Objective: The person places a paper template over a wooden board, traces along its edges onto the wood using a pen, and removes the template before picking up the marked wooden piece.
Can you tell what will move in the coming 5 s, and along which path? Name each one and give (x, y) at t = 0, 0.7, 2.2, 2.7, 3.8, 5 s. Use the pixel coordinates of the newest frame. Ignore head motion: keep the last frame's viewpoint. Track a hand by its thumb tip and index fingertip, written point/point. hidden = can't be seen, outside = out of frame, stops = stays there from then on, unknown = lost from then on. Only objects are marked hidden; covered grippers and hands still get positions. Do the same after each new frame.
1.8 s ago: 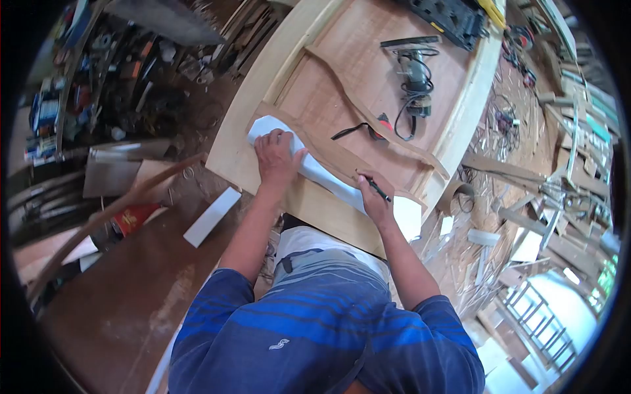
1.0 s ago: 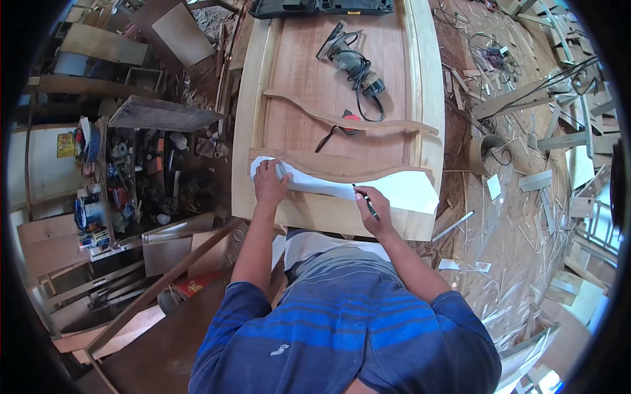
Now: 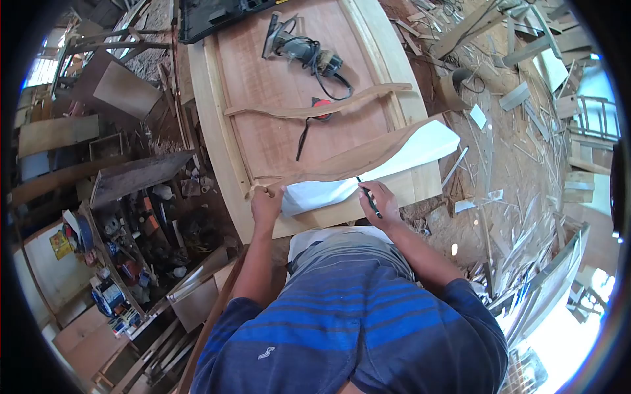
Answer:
white curved paper template: (365, 177) (387, 174) (405, 147) (413, 142) (399, 149) (398, 147)
flat wooden board: (352, 163) (362, 155) (366, 134) (370, 131) (367, 138) (366, 137)
black pen: (371, 200) (456, 123) (427, 133) (453, 92) (417, 169) (426, 159)
left hand: (283, 189)/(266, 192) (285, 181)/(279, 186) (322, 180)/(309, 178) (323, 180)/(309, 185) (325, 185)/(310, 183) (326, 185)/(312, 183)
right hand: (363, 195)/(363, 184) (454, 119)/(455, 121) (417, 155)/(422, 139) (441, 114)/(447, 90) (413, 169)/(412, 156) (420, 160)/(420, 150)

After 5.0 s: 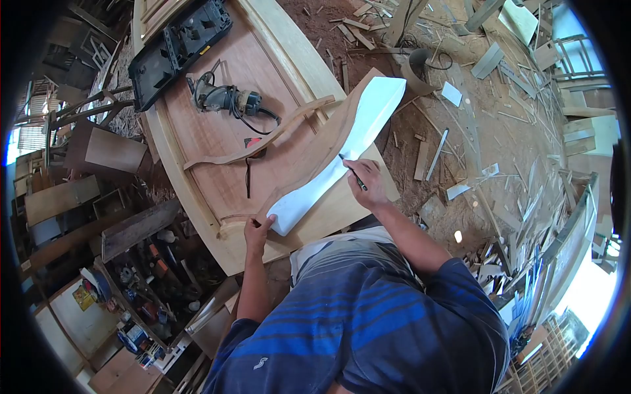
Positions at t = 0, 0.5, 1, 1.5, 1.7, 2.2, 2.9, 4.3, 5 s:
black pen: (354, 173) (359, 168) (361, 167) (373, 146) (378, 137) (381, 126) (381, 124) (387, 99) (377, 126)
right hand: (348, 177)/(344, 166) (355, 168)/(351, 159) (360, 165)/(354, 156) (372, 144)/(366, 136) (373, 139)/(367, 131) (376, 129)/(370, 123) (378, 122)/(371, 117) (384, 97)/(377, 90) (373, 123)/(366, 118)

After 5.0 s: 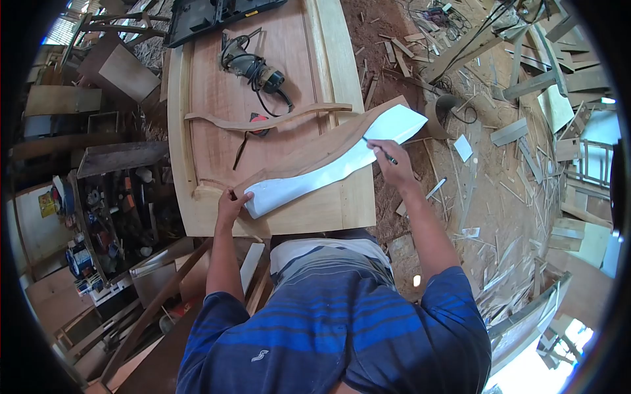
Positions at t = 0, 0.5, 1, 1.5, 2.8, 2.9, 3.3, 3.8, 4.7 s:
white curved paper template: (342, 168) (338, 170) (334, 171) (332, 170) (324, 175) stops
black pen: (382, 152) (360, 172) (344, 181) (314, 195) (278, 202) (283, 202) (262, 205) (244, 211) (244, 210)
right hand: (379, 147)/(374, 140) (356, 170)/(351, 162) (339, 180)/(335, 172) (311, 193)/(306, 185) (269, 208)/(268, 197) (275, 207)/(272, 195) (256, 210)/(253, 200) (242, 215)/(238, 207) (241, 213)/(238, 205)

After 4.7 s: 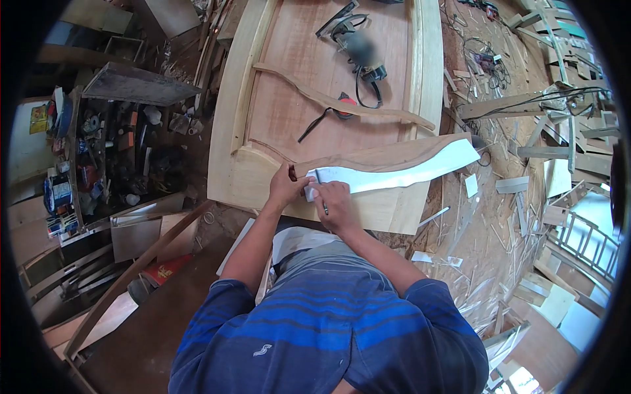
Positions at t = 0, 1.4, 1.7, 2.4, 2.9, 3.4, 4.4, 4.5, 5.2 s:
white curved paper template: (396, 178) (408, 180) (415, 182) (445, 196) (478, 221) (162, 186) (178, 77) (188, 83) (232, 124)
black pen: (321, 192) (419, 189) (484, 152) (523, 189) (592, 197) hidden outside outside hidden
left hand: (311, 179)/(297, 171) (314, 178)/(300, 171) (314, 177)/(300, 170) (306, 167)/(296, 170) (297, 167)/(292, 164) (288, 185)/(280, 154) (249, 182)/(253, 172) (224, 192)/(229, 183) (217, 206)/(217, 203)
right hand: (317, 194)/(314, 185) (418, 185)/(422, 175) (474, 148)/(484, 148) (512, 184)/(512, 181) (582, 205)/(586, 180) unknown

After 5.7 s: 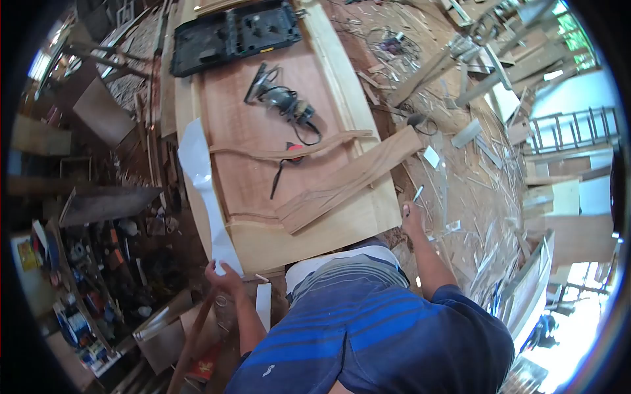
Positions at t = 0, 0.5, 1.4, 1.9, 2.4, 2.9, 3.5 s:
white curved paper template: (208, 199) (238, 194) hidden hidden hidden hidden hidden
flat wooden board: (353, 179) (359, 166) (464, 131) (499, 95) (509, 66) (496, 36) outside
black pen: hidden hidden (491, 199) (512, 172) (526, 96) (520, 62) (493, 26)
left hand: (222, 262)/(214, 262) (352, 183)/(340, 173) (486, 134)/(477, 141) (517, 90)/(513, 97) (526, 70)/(522, 75) (516, 42)/(516, 46) outside
right hand: (405, 205)/(405, 202) (430, 235)/(430, 234) (490, 202)/(488, 205) (513, 173)/(509, 178) (528, 96)/(524, 98) (522, 62)/(518, 63) (494, 28)/(494, 29)

